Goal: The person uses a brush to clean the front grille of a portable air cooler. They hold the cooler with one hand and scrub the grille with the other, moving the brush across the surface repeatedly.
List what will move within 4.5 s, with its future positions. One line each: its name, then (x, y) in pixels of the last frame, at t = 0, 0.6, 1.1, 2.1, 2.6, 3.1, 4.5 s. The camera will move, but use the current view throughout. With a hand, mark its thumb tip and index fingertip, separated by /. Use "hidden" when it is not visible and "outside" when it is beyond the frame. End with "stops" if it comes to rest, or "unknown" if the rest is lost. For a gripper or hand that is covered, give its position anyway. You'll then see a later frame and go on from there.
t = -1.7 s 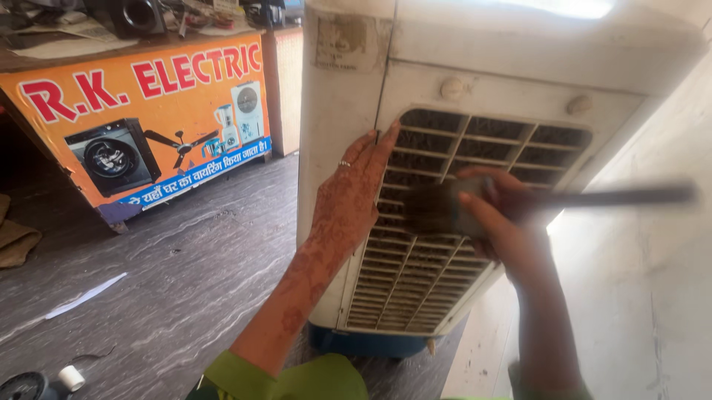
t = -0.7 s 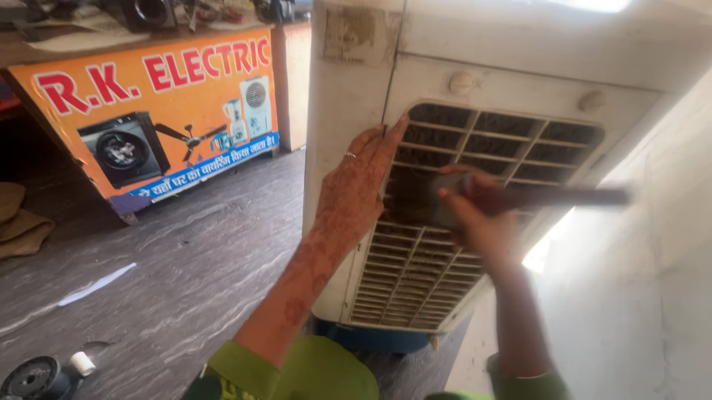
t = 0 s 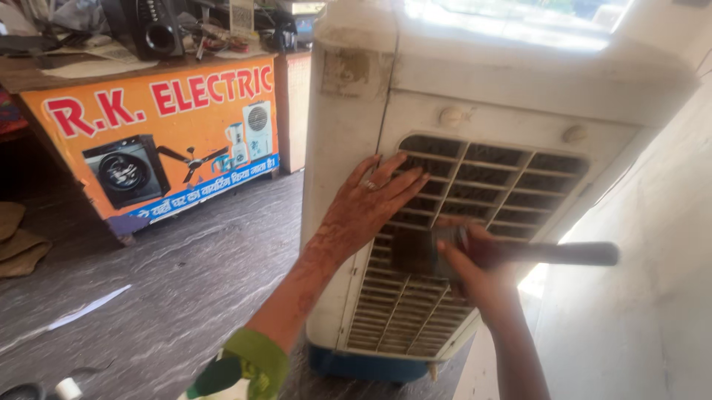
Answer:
paintbrush with dark red handle: (476, 251) (448, 256) (486, 259) (409, 310) (383, 321) (410, 300) (470, 324)
left hand: (392, 197)/(424, 175) (386, 199)/(417, 171) (384, 199)/(417, 175) (392, 201)/(420, 177) (398, 196)/(422, 175) (404, 187)/(427, 169) (407, 181)/(425, 165)
right hand: (437, 239)/(440, 217) (431, 242)/(434, 225) (450, 247)/(449, 234) (398, 300)/(406, 286) (381, 327)/(387, 301) (404, 303)/(416, 282) (434, 303)/(441, 286)

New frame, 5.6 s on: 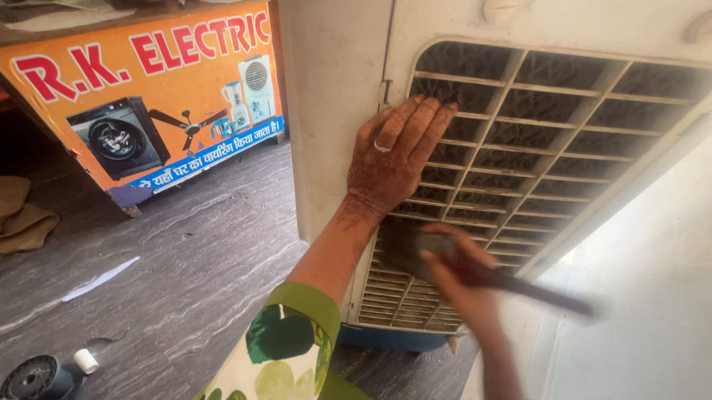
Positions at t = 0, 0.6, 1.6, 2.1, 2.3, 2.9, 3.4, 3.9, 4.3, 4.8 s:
paintbrush with dark red handle: (462, 267) (482, 270) (466, 286) (496, 289) (499, 254) (531, 278) (457, 270) (411, 293) (516, 260) (406, 349)
left hand: (421, 132)/(449, 107) (417, 128)/(448, 104) (423, 128)/(450, 103) (426, 128)/(453, 102) (427, 129)/(451, 102) (421, 123)/(450, 97) (423, 129)/(450, 103) (420, 124)/(449, 97) (420, 123)/(449, 98) (417, 119)/(453, 89)
right hand: (430, 254)/(435, 230) (462, 244)/(461, 240) (437, 266)/(448, 247) (449, 250)/(467, 227) (468, 234)/(479, 213) (489, 230)/(502, 211) (436, 242)/(452, 218) (399, 287)/(406, 274) (470, 249)/(486, 227) (396, 332)/(404, 319)

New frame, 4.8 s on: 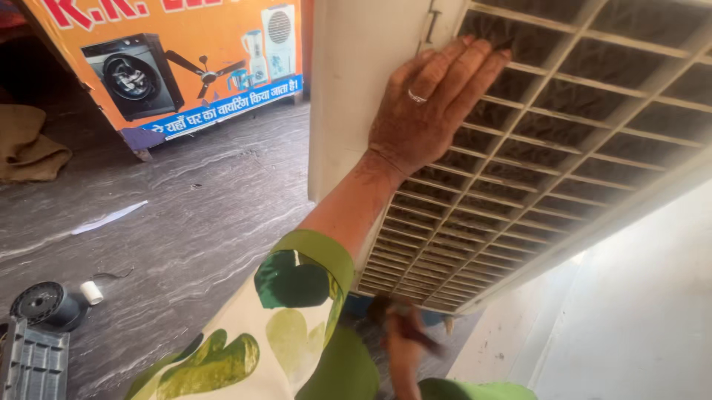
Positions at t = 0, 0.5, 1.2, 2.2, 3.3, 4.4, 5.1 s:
paintbrush with dark red handle: (403, 322) (450, 305) (449, 288) (426, 279) (454, 272) (493, 269) (490, 278)
left hand: (453, 83)/(500, 50) (444, 72)/(509, 42) (454, 75)/(501, 51) (459, 82)/(502, 56) (452, 82)/(497, 52) (425, 92)/(495, 59) (451, 103)/(490, 82)
right hand: (396, 305)/(405, 294) (429, 279)/(431, 269) (426, 268)/(425, 262) (419, 267)/(424, 256) (436, 256)/(440, 245) (477, 256)/(499, 244) (463, 257)/(490, 244)

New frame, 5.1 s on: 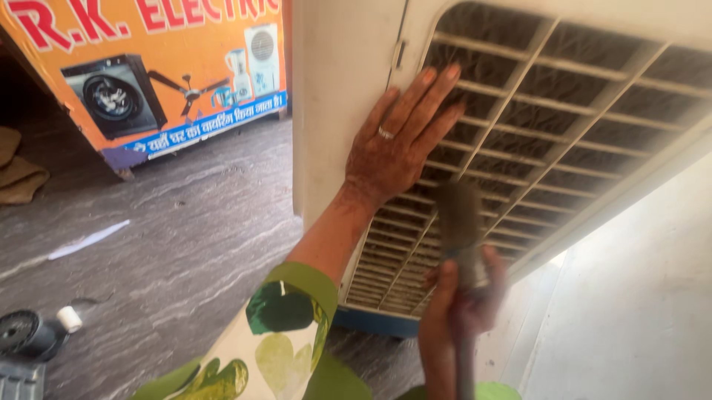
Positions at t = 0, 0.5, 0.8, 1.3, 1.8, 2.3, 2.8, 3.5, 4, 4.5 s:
paintbrush with dark red handle: (467, 287) (461, 258) (656, 179) (492, 203) (393, 255) (408, 334) (395, 349) (384, 336) (402, 319) (468, 332)
left hand: (421, 121)/(456, 101) (422, 142)/(449, 121) (412, 172)/(443, 137) (339, 250)/(326, 214) (331, 281)/(328, 247) (344, 279)/(351, 277) (362, 293)/(354, 264) (377, 279)/(364, 244) (391, 266)/(379, 241) (451, 244)/(447, 240)
right hand: (441, 267)/(466, 253) (441, 239)/(457, 225) (586, 163)/(581, 158) (469, 217)/(489, 184) (396, 260)/(392, 233) (403, 330)/(396, 292) (414, 354)/(421, 324) (394, 376)/(389, 360) (407, 362)/(390, 357) (466, 379)/(450, 373)

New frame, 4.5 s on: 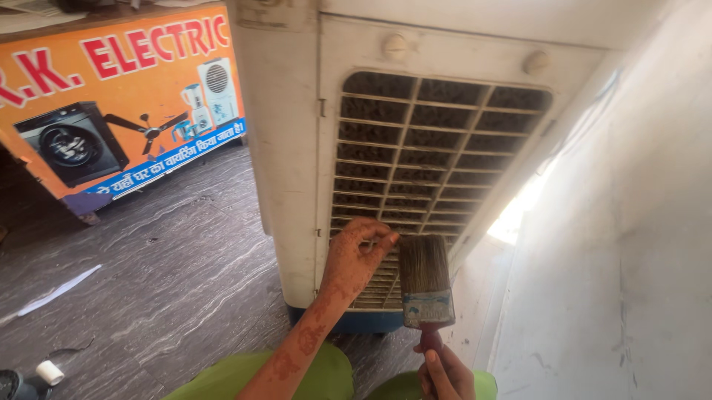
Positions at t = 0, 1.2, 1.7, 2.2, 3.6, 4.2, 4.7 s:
paintbrush with dark red handle: (428, 311) (477, 339) (444, 331) (367, 302) (362, 295) (434, 314) (426, 313)
left hand: (396, 238)/(394, 236) (536, 213)/(557, 177) unknown
right hand: (430, 351)/(418, 349) (469, 363)/(445, 361) (445, 359)/(422, 358) (365, 308)/(367, 311) (360, 318)/(341, 336) (399, 333)/(397, 329) (440, 324)/(431, 330)

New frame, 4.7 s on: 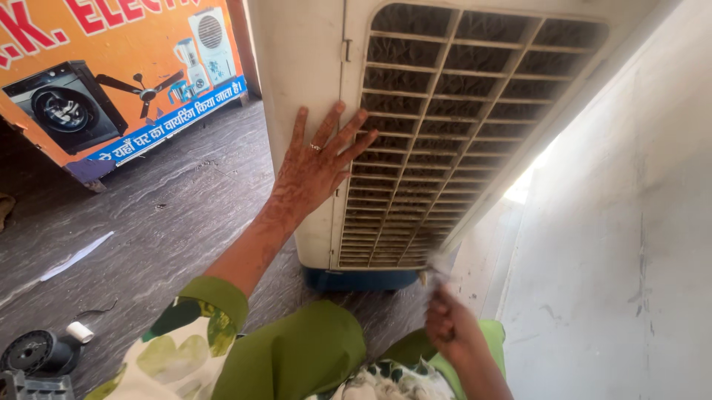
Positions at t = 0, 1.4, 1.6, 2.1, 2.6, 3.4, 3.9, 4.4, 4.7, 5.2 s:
paintbrush with dark red handle: (438, 272) (316, 304) (516, 314) (312, 305) (428, 290) (415, 284) (524, 244) (490, 227) (594, 217) (464, 241)
left hand: (354, 173)/(381, 129) (369, 193)/(379, 131) (382, 199)/(380, 131) (383, 210)/(382, 137) (384, 210)/(389, 142) (357, 200)/(385, 146) (382, 214)/(377, 148) (385, 210)/(376, 149) stops
right hand: (453, 282)/(443, 288) (331, 322)/(323, 325) (473, 279)/(478, 287) (311, 317)/(318, 323) (399, 270)/(396, 274) (426, 286)/(420, 290) (470, 266)/(467, 263) (481, 266)/(475, 266) (516, 237)/(516, 233) (454, 269)/(449, 276)

